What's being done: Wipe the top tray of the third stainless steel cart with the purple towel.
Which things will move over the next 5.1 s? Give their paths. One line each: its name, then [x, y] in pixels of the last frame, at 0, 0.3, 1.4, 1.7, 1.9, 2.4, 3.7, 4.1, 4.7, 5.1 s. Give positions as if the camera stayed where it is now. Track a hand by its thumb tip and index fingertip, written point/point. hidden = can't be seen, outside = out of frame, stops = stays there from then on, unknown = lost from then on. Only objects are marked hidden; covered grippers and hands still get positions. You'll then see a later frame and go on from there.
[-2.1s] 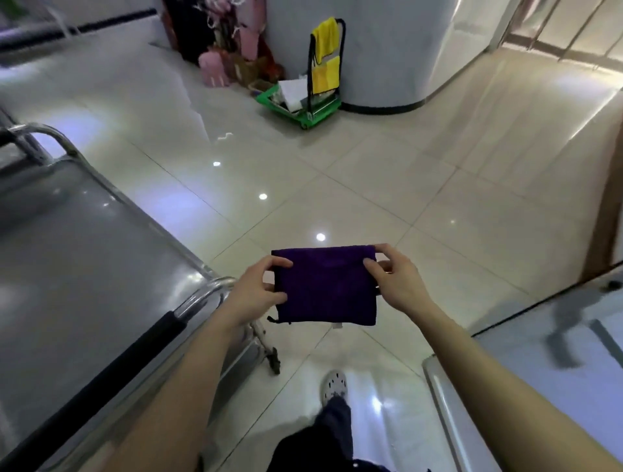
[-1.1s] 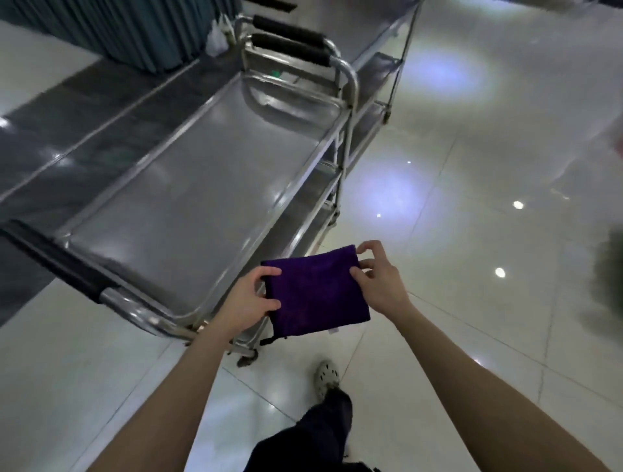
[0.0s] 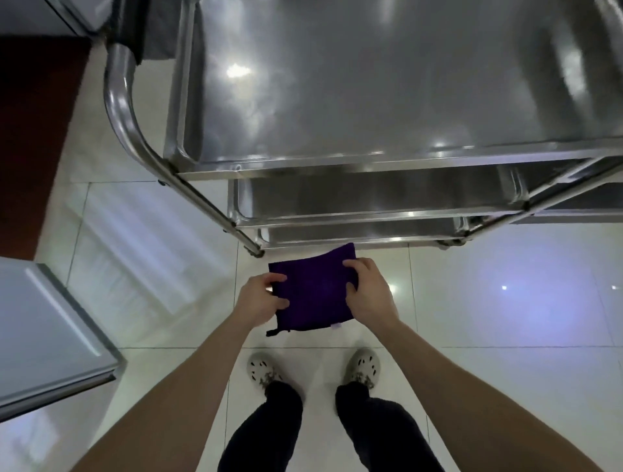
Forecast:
purple towel: [313, 290] [301, 275] [304, 232] [306, 228] [308, 207] [279, 213] [280, 196] [354, 200] [298, 218] [348, 199]
left hand: [287, 304]/[287, 279] [279, 285]/[281, 263] [256, 234]/[248, 232] [250, 226]/[247, 236] [249, 228]/[246, 237] [248, 224]/[247, 233] [244, 222]/[240, 231] [245, 224]/[242, 230] [238, 223]/[231, 229] [239, 222]/[234, 230]
right hand: [351, 285]/[345, 262] [327, 280]/[326, 257] [282, 238]/[289, 219] [284, 233]/[292, 214] [285, 212]/[294, 193] [260, 221]/[263, 203] [264, 203]/[266, 188] [334, 200]/[345, 186] [286, 226]/[283, 212] [328, 196]/[340, 184]

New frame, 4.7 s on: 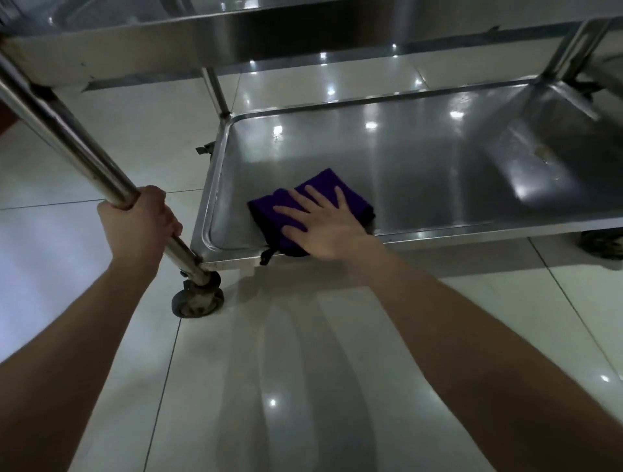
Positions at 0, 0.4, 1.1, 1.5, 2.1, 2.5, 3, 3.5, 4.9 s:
purple towel: [311, 213] [408, 177] [313, 211] [326, 212] [339, 210] [474, 188] [405, 175] [465, 135] [520, 183]
left hand: [159, 203]/[137, 214] [161, 199]/[143, 216] [161, 202]/[141, 213] [216, 288]/[195, 295] [294, 212]/[280, 210] [315, 195]/[294, 202] [342, 201]/[336, 194] [350, 198]/[344, 192] [346, 195]/[341, 192]
right hand: [284, 226]/[278, 204] [366, 173]/[385, 154] [285, 221]/[282, 198] [298, 228]/[305, 201] [315, 222]/[313, 196] [452, 191]/[453, 166] [372, 192]/[365, 168] [433, 139]/[441, 123] [500, 194]/[483, 173]

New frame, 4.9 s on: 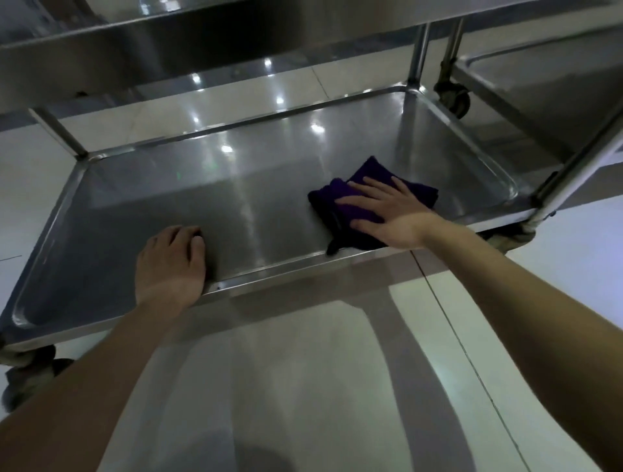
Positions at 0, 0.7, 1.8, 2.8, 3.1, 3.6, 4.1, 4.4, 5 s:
purple towel: [372, 204] [370, 211] [300, 156] [412, 181] [417, 147] [328, 137] [356, 181] [419, 151] [311, 148]
left hand: [192, 241]/[193, 237] [279, 225]/[272, 221] [270, 206]/[261, 193] [270, 210]/[264, 196] [269, 215]/[263, 197] [262, 201]/[254, 185] [259, 200]/[253, 188] [262, 201]/[257, 188] [254, 194]/[245, 183]
right hand: [352, 219]/[339, 197] [356, 226]/[338, 206] [278, 170]/[273, 153] [391, 189]/[384, 168] [388, 151]/[390, 134] [304, 148]/[301, 132] [340, 191]/[330, 176] [391, 155]/[392, 138] [287, 161]/[284, 144]

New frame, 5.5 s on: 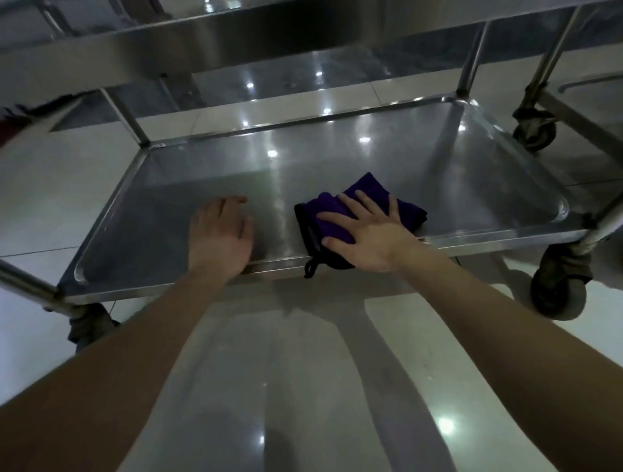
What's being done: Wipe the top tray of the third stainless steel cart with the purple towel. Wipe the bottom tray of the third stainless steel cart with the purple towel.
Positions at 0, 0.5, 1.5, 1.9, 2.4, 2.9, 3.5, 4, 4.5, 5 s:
purple towel: [358, 220] [316, 160] [307, 237] [329, 255] [284, 266] hidden hidden hidden hidden hidden
left hand: [243, 221]/[237, 206] [229, 233]/[226, 230] [232, 235]/[231, 228] [256, 280]/[264, 260] [229, 223]/[255, 276] unknown
right hand: [326, 236]/[321, 210] [281, 173]/[286, 153] [310, 254]/[278, 227] [328, 266]/[305, 224] [293, 369]/[284, 239] unknown

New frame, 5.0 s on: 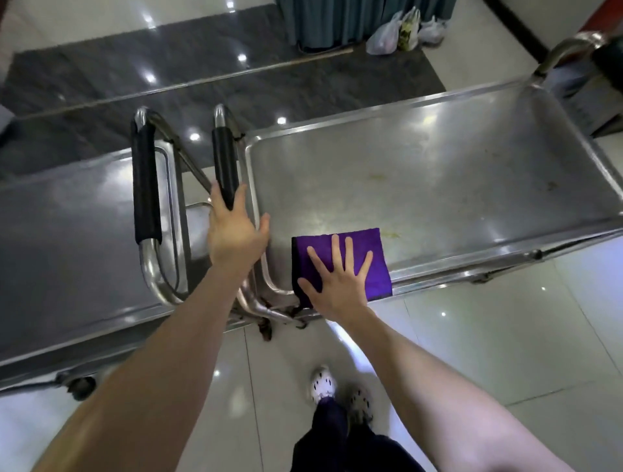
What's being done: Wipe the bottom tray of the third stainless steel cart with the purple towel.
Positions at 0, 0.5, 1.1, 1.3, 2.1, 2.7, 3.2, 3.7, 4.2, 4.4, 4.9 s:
purple towel: [341, 267] [328, 257] [385, 201] [363, 161] [319, 241] [363, 174] [278, 158] [298, 263] [402, 226] [403, 182] [300, 145]
left hand: [264, 214]/[242, 185] [252, 226]/[244, 194] [246, 216]/[240, 193] [245, 219]/[240, 194] [245, 218]/[241, 191] [247, 217]/[241, 191] [242, 211]/[236, 188] [242, 214]/[238, 190] stops
right hand: [302, 278]/[313, 246] [296, 273]/[304, 240] [358, 212]/[361, 186] [337, 170]/[342, 149] [293, 259]/[295, 230] [336, 182]/[343, 160] [252, 168]/[258, 150] [274, 280]/[273, 254] [376, 232]/[381, 206] [378, 187]/[386, 165] [275, 153]/[281, 135]

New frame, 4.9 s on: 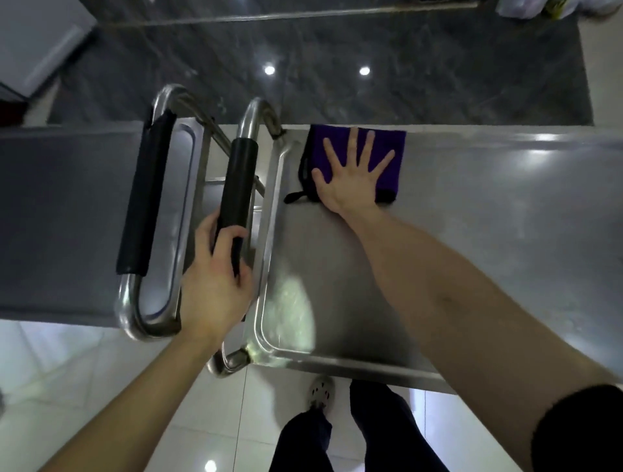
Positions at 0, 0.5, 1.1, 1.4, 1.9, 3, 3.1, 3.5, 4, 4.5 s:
purple towel: [352, 164] [305, 281] [473, 339] [469, 336] [500, 319] outside [602, 195] [574, 222] [490, 260] outside
left hand: [244, 263]/[242, 235] [244, 257]/[242, 230] [251, 260]/[246, 235] [364, 324]/[379, 264] [431, 338]/[446, 231] [421, 329]/[449, 231] [425, 334]/[447, 232] [428, 341]/[446, 236] [426, 340]/[440, 238] [429, 341]/[445, 236]
right hand: [318, 170]/[333, 143] [272, 296]/[282, 261] [436, 341]/[448, 303] [432, 342]/[447, 302] [490, 354]/[465, 319] outside [561, 196]/[575, 169] [543, 231]/[545, 198] [461, 275]/[463, 242] outside

